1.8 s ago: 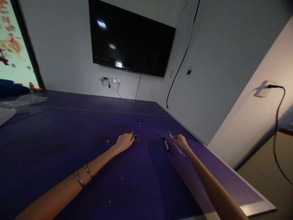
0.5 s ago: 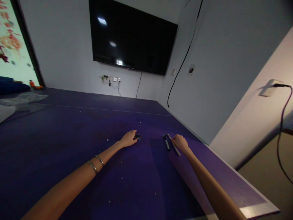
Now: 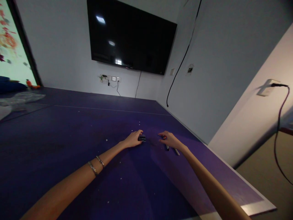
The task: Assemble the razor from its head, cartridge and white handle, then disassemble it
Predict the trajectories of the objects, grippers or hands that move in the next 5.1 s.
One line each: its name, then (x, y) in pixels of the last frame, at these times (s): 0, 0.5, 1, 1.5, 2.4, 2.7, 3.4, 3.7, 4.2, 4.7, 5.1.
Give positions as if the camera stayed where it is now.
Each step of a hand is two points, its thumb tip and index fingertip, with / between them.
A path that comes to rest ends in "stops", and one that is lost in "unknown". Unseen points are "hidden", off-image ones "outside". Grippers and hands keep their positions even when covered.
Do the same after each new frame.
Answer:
razor blade cartridge: (142, 139) (155, 141) (177, 142) stops
left hand: (141, 141)/(144, 133) (150, 145)/(151, 134) (134, 141)/(135, 135) (131, 143)/(133, 137) (123, 144)/(126, 140) (119, 142)/(122, 138) (109, 140)/(110, 135) stops
right hand: (160, 141)/(158, 135) (159, 145)/(156, 137) (182, 144)/(177, 138) unknown

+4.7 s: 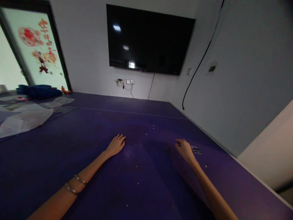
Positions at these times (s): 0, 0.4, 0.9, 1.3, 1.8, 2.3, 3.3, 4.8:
black and gray razor: (183, 150) (183, 150) (183, 149) (174, 141) (156, 137) (149, 142) (137, 140) (137, 139)
white curved razor handle: (192, 155) (192, 155) (192, 155) (192, 155) (192, 155) (192, 155) hidden (144, 140)
left hand: (125, 142)/(126, 138) (124, 142)/(126, 138) (124, 141)/(125, 138) (140, 139)/(141, 140) (161, 139)/(156, 147) (149, 140)/(147, 145) (139, 141)/(134, 143) (139, 141)/(136, 144)
right hand: (177, 144)/(175, 141) (184, 151)/(185, 154) (184, 153)/(185, 156) (176, 147)/(176, 150) (160, 148)/(159, 146) (161, 146)/(162, 149) unknown

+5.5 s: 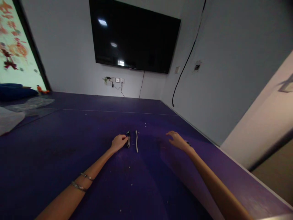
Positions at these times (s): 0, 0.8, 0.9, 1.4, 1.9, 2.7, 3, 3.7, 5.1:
razor blade cartridge: (186, 144) (186, 143) (187, 143) (161, 139) (143, 138) hidden hidden hidden (143, 138)
left hand: (128, 137)/(126, 143) (129, 138)/(126, 143) (129, 137)/(126, 143) (128, 138)/(126, 143) (128, 138)/(126, 143) (128, 138)/(126, 143) (128, 138)/(126, 143) (128, 138)/(126, 144) (115, 135)/(115, 132)
right hand: (170, 139)/(166, 135) (191, 147)/(183, 139) (190, 146)/(183, 138) (165, 142)/(161, 131) (146, 140)/(142, 130) (136, 141)/(139, 144) (135, 141)/(137, 143) (135, 142)/(137, 143) (156, 139)/(155, 136)

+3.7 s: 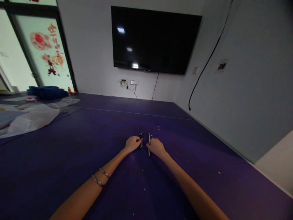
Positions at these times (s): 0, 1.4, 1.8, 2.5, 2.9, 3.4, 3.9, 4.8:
black and gray razor: (142, 142) (141, 142) (141, 142) (141, 142) (141, 141) (137, 139) stops
left hand: (141, 140)/(139, 145) (128, 135)/(128, 132) (128, 135)/(128, 132) (145, 138)/(142, 136) (144, 137)/(142, 138) (139, 134)/(139, 136) (139, 136)/(141, 138) (138, 134)/(139, 139)
right hand: (148, 144)/(150, 146) (171, 143)/(169, 140) stops

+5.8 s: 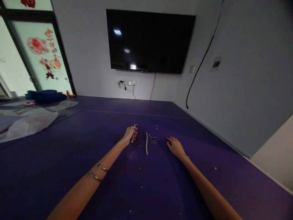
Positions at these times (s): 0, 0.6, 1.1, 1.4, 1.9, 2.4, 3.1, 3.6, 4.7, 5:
black and gray razor: (134, 133) (143, 130) (144, 130) (145, 130) (145, 129) (145, 130) stops
white curved razor handle: (147, 143) (147, 143) (147, 143) (147, 143) (148, 142) (164, 123) (159, 126) stops
left hand: (135, 127)/(137, 130) (147, 130)/(145, 127) (148, 130)/(144, 128) (148, 130)/(145, 128) (149, 129)/(146, 127) (149, 132)/(145, 128) (151, 135)/(146, 131) stops
right hand: (168, 142)/(167, 138) (168, 142)/(167, 138) (169, 139)/(167, 137) (153, 139)/(154, 143) (147, 141)/(149, 142) (169, 127)/(165, 125) (168, 130)/(163, 127) stops

